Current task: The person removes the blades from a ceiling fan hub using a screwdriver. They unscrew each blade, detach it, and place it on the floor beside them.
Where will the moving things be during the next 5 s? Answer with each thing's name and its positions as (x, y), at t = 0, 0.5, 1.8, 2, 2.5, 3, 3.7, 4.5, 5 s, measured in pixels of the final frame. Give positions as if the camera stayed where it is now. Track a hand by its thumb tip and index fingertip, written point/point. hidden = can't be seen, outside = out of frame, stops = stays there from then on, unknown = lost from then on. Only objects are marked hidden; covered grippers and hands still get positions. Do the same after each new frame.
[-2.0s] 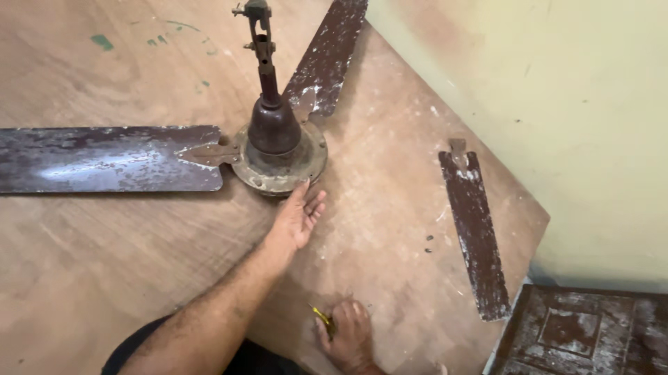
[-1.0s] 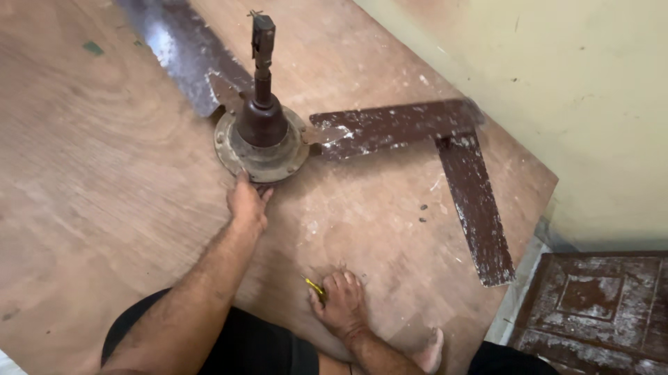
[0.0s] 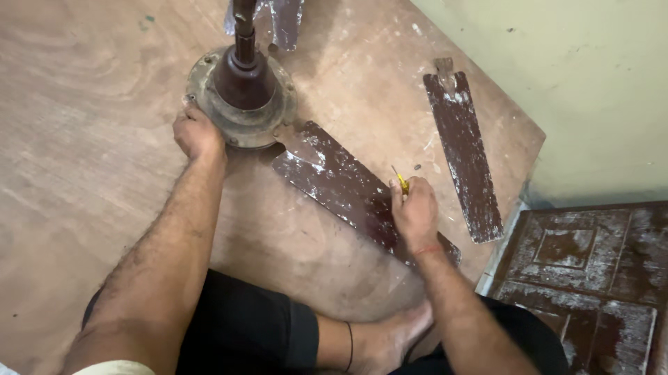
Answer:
ceiling fan hub with downrod: (243, 89) (244, 74) (253, 79) (258, 84) (251, 91) stops
worn brown fan blade: (357, 195) (352, 196) (356, 213) (357, 215) (358, 222) (362, 212) stops
worn brown fan blade: (280, 18) (241, 26) stops
small yellow screwdriver: (403, 184) (396, 191) (394, 206) (390, 206) (337, 159) (278, 129) (278, 126) hidden hidden
left hand: (187, 100)/(198, 106) (181, 106)/(173, 116) (292, 141)/(292, 146) (296, 136)/(298, 140) (295, 142)/(293, 150) (301, 139)/(302, 156) (299, 133)/(301, 160) stops
right hand: (394, 182)/(405, 193) (387, 190)/(399, 197) (387, 207)/(399, 211) (382, 208)/(394, 211) (342, 164)/(347, 159) (304, 138)/(280, 131) (295, 126)/(281, 121) (287, 121)/(302, 121) (285, 126)/(279, 125)

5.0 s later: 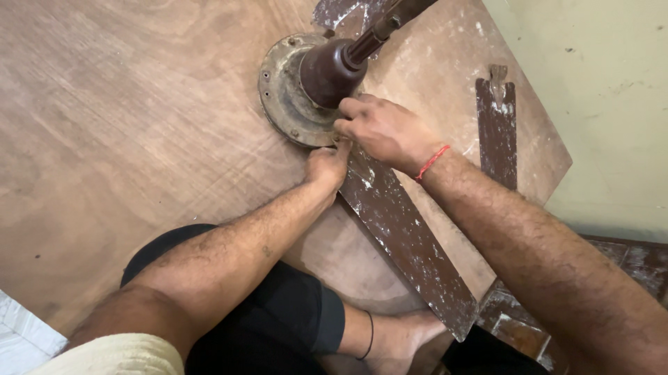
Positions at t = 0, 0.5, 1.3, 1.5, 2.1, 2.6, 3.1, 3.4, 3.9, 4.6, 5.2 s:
small yellow screwdriver: hidden (342, 135) (347, 134) (348, 134) (350, 134) (371, 123) (368, 124) (364, 124) (362, 125) (355, 127) (361, 123)
right hand: (359, 135)/(351, 131) (358, 135)/(349, 127) (366, 134)/(358, 120) (361, 137)/(369, 121) (359, 133)/(367, 127) (380, 125)/(377, 119) (369, 127)/(374, 123) (366, 125)/(372, 124) (368, 124)/(374, 123) (369, 120)/(363, 111) (369, 120)/(366, 110)

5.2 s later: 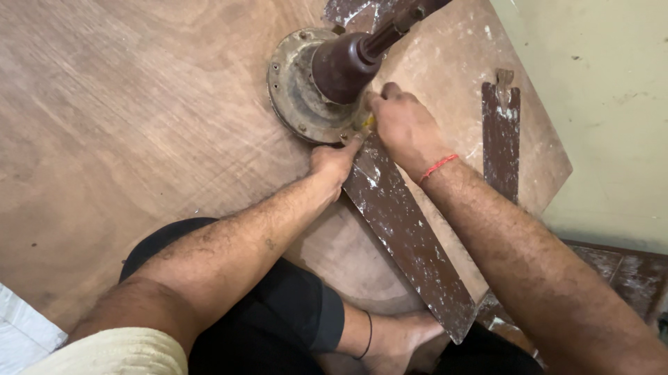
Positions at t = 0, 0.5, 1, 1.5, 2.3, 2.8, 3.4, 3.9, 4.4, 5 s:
small yellow screwdriver: (369, 122) (367, 124) (367, 124) (369, 124) (399, 105) (411, 129) hidden hidden hidden (420, 136)
right hand: (378, 119)/(375, 109) (373, 118)/(378, 111) (373, 118)/(385, 122) (382, 120)/(381, 115) (401, 114)/(402, 105) (408, 135)/(418, 132) (354, 119)/(364, 120) (358, 115)/(365, 116) (356, 120)/(359, 113) (353, 120)/(361, 117)

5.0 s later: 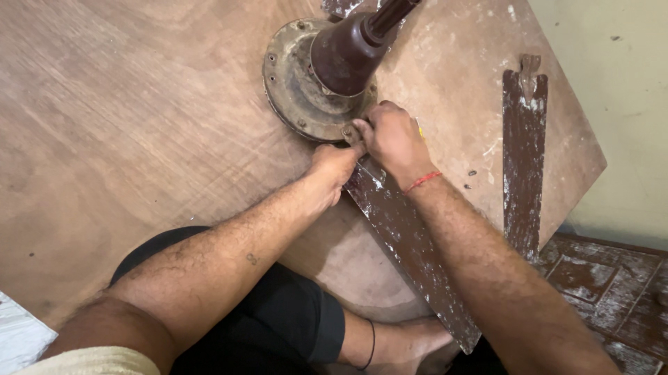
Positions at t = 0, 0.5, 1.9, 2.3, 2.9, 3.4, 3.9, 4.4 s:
worn brown fan blade: (409, 242) (409, 241) (412, 243) (411, 242) (410, 233) (411, 235) (395, 241) (398, 238)
small dark screw: hidden hidden hidden (367, 120) (477, 191) (473, 186) (468, 180) (468, 180)
left hand: (366, 140)/(360, 154) (366, 141)/(360, 155) (366, 142)/(362, 155) (365, 142)/(362, 154) (364, 145)/(359, 154) (368, 149)/(362, 155) (354, 151)/(355, 155) (357, 150)/(357, 151)
right hand: (358, 122)/(367, 119) (359, 122)/(362, 118) (372, 129)/(361, 119) (374, 124)/(370, 114) (479, 191)/(482, 186) (460, 169)/(459, 165) (338, 129)/(352, 133) (345, 134)/(351, 127)

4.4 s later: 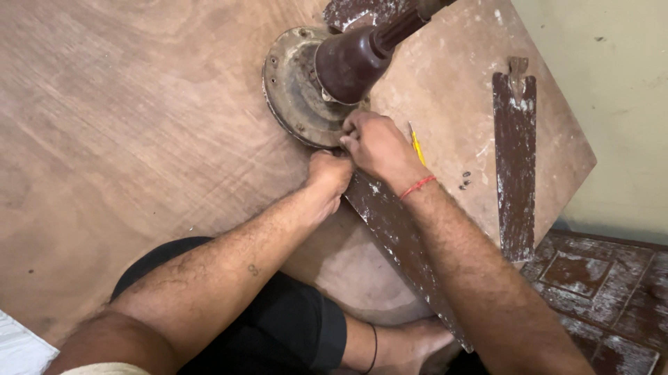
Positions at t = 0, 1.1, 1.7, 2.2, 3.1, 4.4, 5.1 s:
worn brown fan blade: (398, 240) (399, 238) (398, 238) (397, 238) (399, 237) (403, 229) (418, 259)
small dark screw: hidden hidden hidden hidden hidden (452, 247) (490, 244)
left hand: (354, 153)/(355, 154) (354, 159)/(354, 158) (353, 152)/(355, 152) (350, 154)/(352, 158) (355, 154)/(354, 154) (373, 156)/(367, 158) (373, 210)/(368, 191)
right hand: (344, 138)/(349, 131) (345, 133)/(350, 131) (341, 138)/(342, 131) (343, 138)/(341, 130) (339, 140)/(344, 133) (457, 253)/(451, 245) (495, 247)/(488, 242)

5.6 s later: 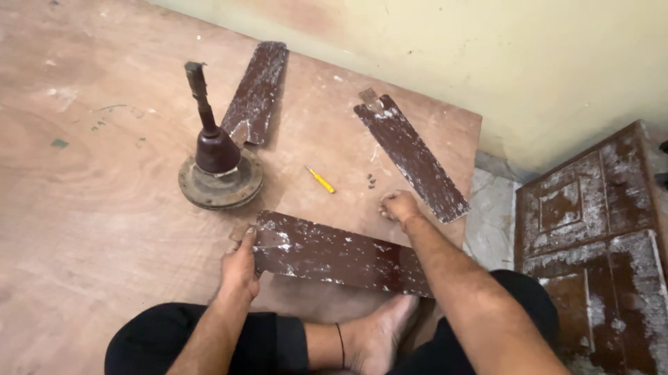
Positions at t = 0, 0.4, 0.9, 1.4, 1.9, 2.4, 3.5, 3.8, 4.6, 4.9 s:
ceiling fan hub with downrod: (219, 165) (219, 165) (219, 165) (219, 165) (219, 165) (235, 180) (222, 181) stops
worn brown fan blade: (334, 254) (337, 243) (341, 218) (413, 161) stops
worn brown fan blade: (257, 94) (257, 94) (257, 94) (257, 94) (257, 94) (242, 87) (334, 247) (335, 250) (314, 246) (312, 247)
small yellow screwdriver: (322, 180) (322, 180) (322, 180) (322, 180) (322, 180) (322, 180) (322, 180) (322, 180) (283, 195) (254, 199)
small dark screw: (382, 206) (368, 197) (368, 197) (368, 197) (368, 197) (368, 197) (368, 197) (368, 197) hidden hidden
left hand: (251, 232)/(256, 231) (247, 222)/(251, 217) (238, 215)/(255, 216) (291, 258)/(283, 246) (287, 223)/(283, 227) (290, 222)/(285, 224) (268, 211)/(275, 215) (266, 214)/(270, 218) (263, 206)/(270, 218) (258, 206)/(259, 212)
right hand: (384, 200)/(383, 201) (373, 232)/(376, 209) (392, 268)/(389, 216) (405, 199)/(435, 175) (346, 168)/(357, 159) (261, 104)/(259, 109) (317, 253)/(314, 261) (288, 265)/(285, 266) (274, 196)/(274, 188) (247, 200)/(240, 193)

